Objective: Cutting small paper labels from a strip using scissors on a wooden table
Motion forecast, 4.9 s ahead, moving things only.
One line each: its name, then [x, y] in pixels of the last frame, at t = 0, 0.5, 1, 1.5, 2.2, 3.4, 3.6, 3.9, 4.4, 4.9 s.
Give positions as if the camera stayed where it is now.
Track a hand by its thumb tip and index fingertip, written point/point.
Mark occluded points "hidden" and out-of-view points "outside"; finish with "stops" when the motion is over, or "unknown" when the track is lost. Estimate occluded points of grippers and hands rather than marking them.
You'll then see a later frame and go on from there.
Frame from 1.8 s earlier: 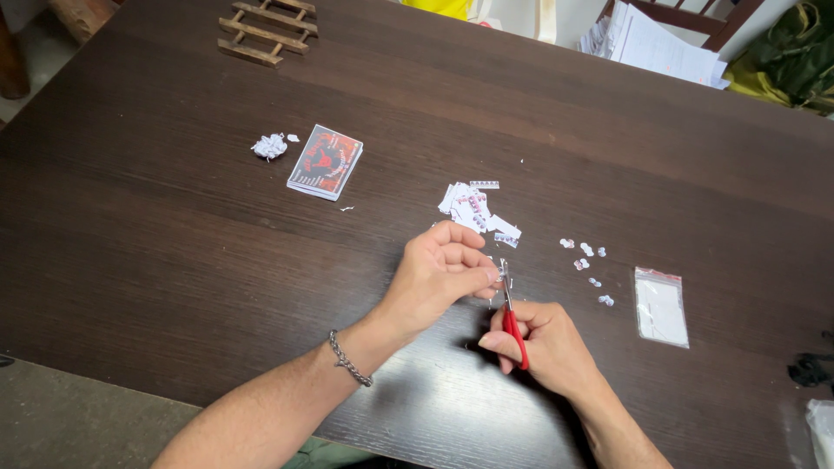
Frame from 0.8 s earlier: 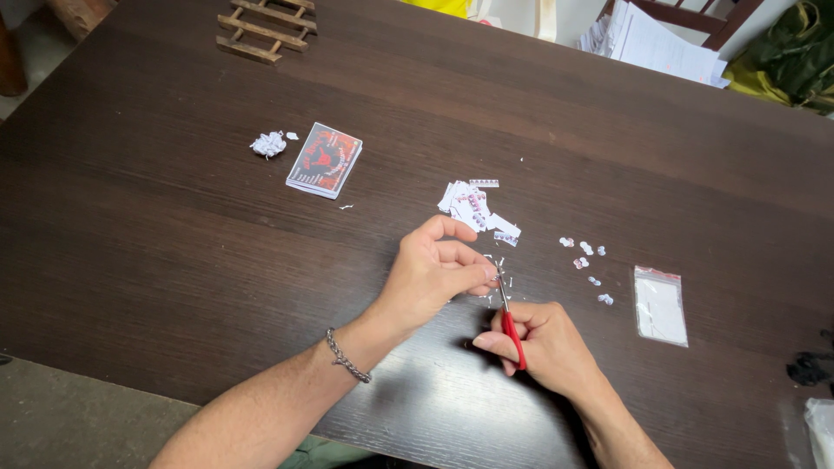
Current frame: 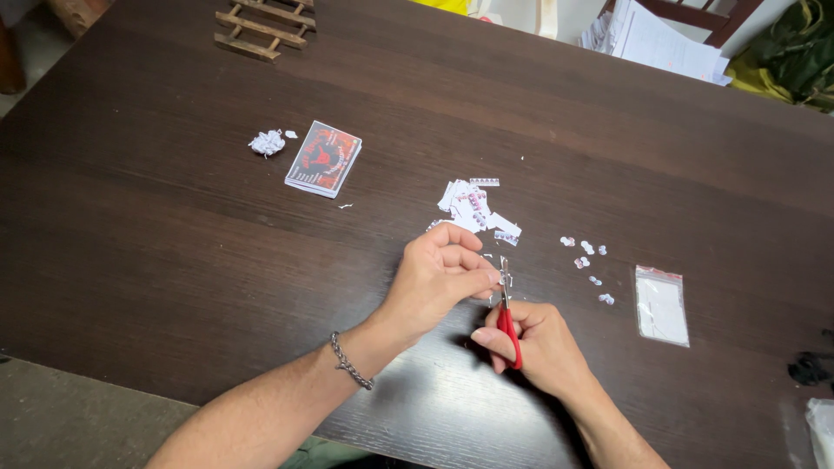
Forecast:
red-handled scissors: [506, 315] [507, 315] [505, 317] [508, 314] [508, 314] [504, 390] [510, 375] [624, 275] [605, 269] [600, 270]
small cut paper label: [500, 279] [500, 279] [493, 272] [498, 273] [497, 265] [559, 306] [609, 319] stops
left hand: [497, 276]/[479, 251] [495, 273]/[478, 248] [491, 264]/[473, 240] [496, 268]/[477, 241] [492, 268]/[476, 240] [558, 301]/[567, 308] [572, 260]/[579, 255] [450, 241]/[453, 212] [463, 269]/[493, 238] [472, 260]/[491, 254]
right hand: [474, 331]/[500, 355] [473, 332]/[509, 354] [473, 334]/[508, 357] [474, 330]/[505, 353] [474, 329]/[506, 355] [516, 458]/[495, 431] [515, 444]/[498, 413] [613, 276]/[564, 280] [578, 261]/[563, 266] [569, 268]/[556, 271]

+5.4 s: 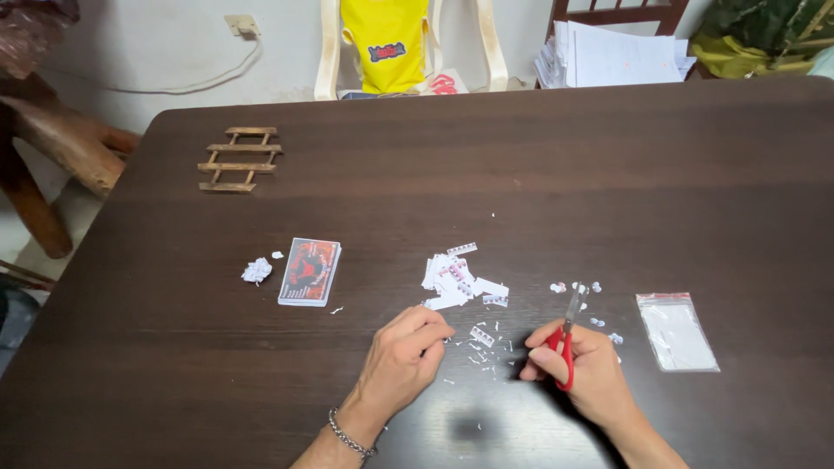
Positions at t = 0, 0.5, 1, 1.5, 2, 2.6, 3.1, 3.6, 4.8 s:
red-handled scissors: [564, 331] [563, 338] [561, 337] [569, 335] [567, 333] [543, 350] [547, 340] [503, 389] [502, 386]
small cut paper label: hidden hidden hidden [455, 330] [474, 340] [497, 353] [506, 362] [488, 344] [491, 352]
left hand: [433, 334]/[450, 334] [439, 336]/[450, 332] [478, 327]/[485, 316] [453, 338]/[454, 295] [450, 328]/[449, 294] [492, 358]/[480, 317] [496, 373]/[485, 327] [481, 346]/[459, 311] [483, 359]/[465, 324]
right hand: [534, 347]/[531, 349] [530, 348]/[532, 353] [517, 349]/[522, 342] [524, 346]/[527, 342] [523, 347]/[527, 340] [503, 370]/[517, 328] [513, 365]/[516, 328] [472, 415]/[483, 402] [470, 405]/[489, 416]

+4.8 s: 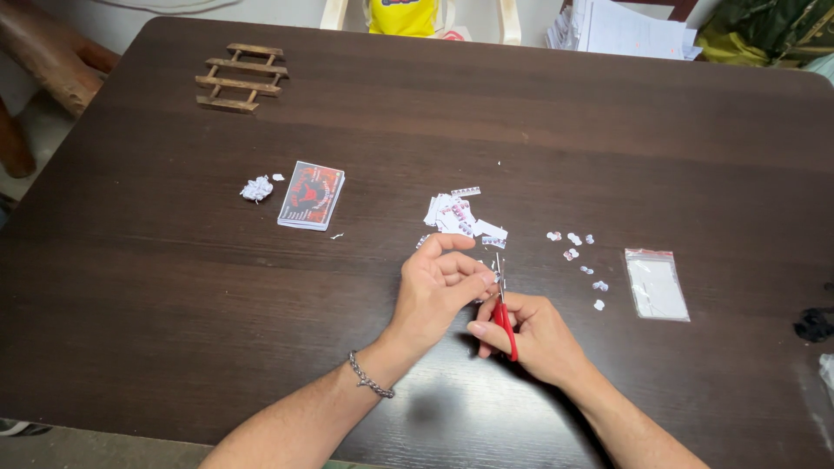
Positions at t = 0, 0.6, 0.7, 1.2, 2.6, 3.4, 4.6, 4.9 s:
red-handled scissors: [502, 310] [510, 304] [526, 292] [504, 315] [508, 306] [504, 310] [505, 313] [516, 322]
left hand: [490, 279]/[473, 250] [487, 277]/[482, 256] [486, 276]/[490, 266] [482, 271]/[488, 252] [492, 284]/[496, 277] [485, 275]/[491, 273] [484, 278]/[487, 277] [483, 291]/[487, 289]
right hand: [470, 325]/[486, 337] [482, 323]/[489, 329] [492, 317]/[496, 317] [482, 349]/[479, 329] [480, 327]/[488, 332] [476, 333]/[486, 339] [477, 336]/[493, 346] [495, 352]/[506, 356]

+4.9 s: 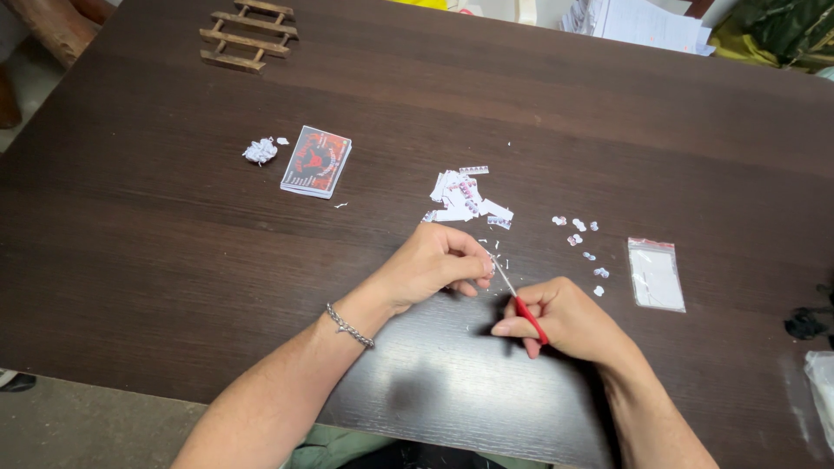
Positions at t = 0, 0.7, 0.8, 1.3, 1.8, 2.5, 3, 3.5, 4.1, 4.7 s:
red-handled scissors: [519, 302] [506, 297] [506, 297] [506, 297] [506, 298] [532, 277] [534, 278] [514, 284] [503, 293] [503, 292]
left hand: [490, 268]/[493, 267] [489, 261]/[484, 236] [489, 263]/[482, 232] [488, 264]/[477, 230] [489, 265]/[477, 231] [485, 249]/[491, 233] [487, 248]/[495, 240] [488, 250]/[493, 240] [487, 255]/[483, 226] [489, 258]/[483, 228]
right hand: [496, 330]/[506, 335] [479, 327]/[486, 320] [479, 329]/[487, 323] [478, 327]/[489, 328] [477, 326]/[493, 331] [507, 312]/[501, 302] [507, 305]/[496, 302] [484, 310]/[489, 312] [473, 319]/[477, 313] [474, 316]/[479, 316]

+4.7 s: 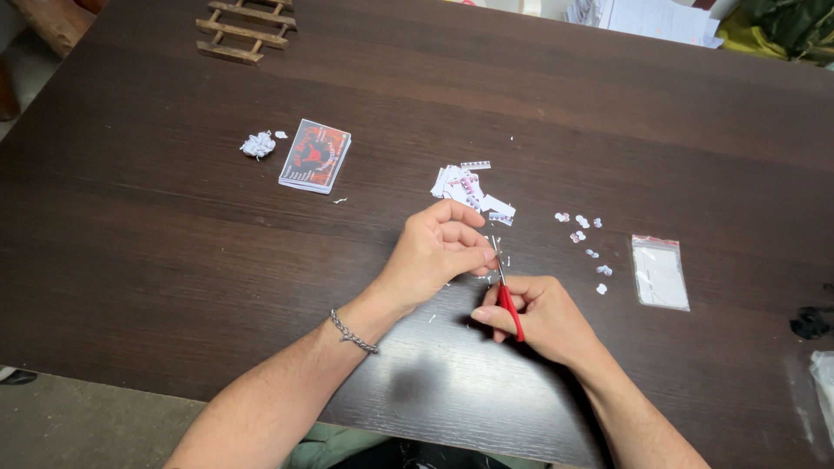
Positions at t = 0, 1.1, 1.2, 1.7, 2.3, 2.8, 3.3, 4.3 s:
red-handled scissors: [504, 290] [503, 289] [503, 290] [508, 285] [506, 287] [507, 287] [523, 281] [505, 286]
small cut paper label: [495, 255] [492, 256] [491, 256] [495, 250] [492, 249] [493, 249] [504, 237] [510, 244]
left hand: [490, 257]/[484, 225] [485, 259]/[483, 226] [484, 259]/[483, 226] [495, 258]/[498, 251] [493, 250]/[497, 246] [492, 250]/[496, 247] [484, 237]/[490, 233] [499, 253]/[503, 254]
right hand: [475, 315]/[479, 314] [472, 311]/[481, 314] [472, 311]/[480, 315] [479, 304]/[489, 311] [479, 307]/[489, 315] [476, 308]/[492, 318] [492, 311]/[486, 299] [475, 307]/[481, 308]

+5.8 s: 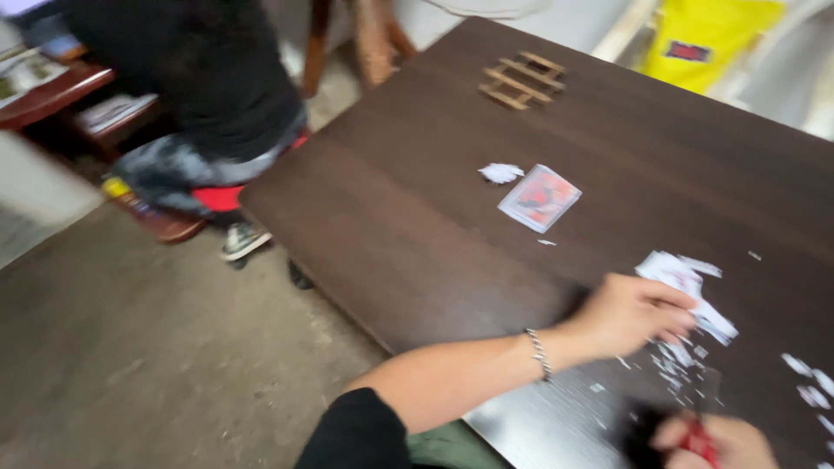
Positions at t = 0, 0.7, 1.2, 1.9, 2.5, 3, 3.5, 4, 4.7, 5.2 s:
red-handled scissors: [697, 434] [612, 419] [642, 435] [670, 452] [753, 396] [703, 403] [736, 396] [724, 396] [765, 387] [754, 396]
short printed label strip: hidden hidden hidden [690, 350] [661, 304] stops
small printed label piece: [791, 288] [791, 288] [791, 288] hidden hidden hidden [741, 284] [769, 318] [813, 369] [815, 358]
left hand: [690, 320]/[694, 308] [715, 336]/[736, 340] [778, 397]/[833, 386] [682, 320]/[741, 344] [672, 316]/[677, 313] [666, 310]/[669, 303] [635, 276]/[642, 269] [616, 283]/[642, 274] [700, 370]/[736, 368] [696, 371]/[714, 334]
right hand: [701, 419]/[663, 440] [602, 467]/[602, 460] outside outside [711, 405]/[701, 403] [658, 411]/[669, 399] [685, 397]/[690, 385] [674, 401]/[680, 387] [706, 380]/[717, 368] [697, 389]/[718, 375]

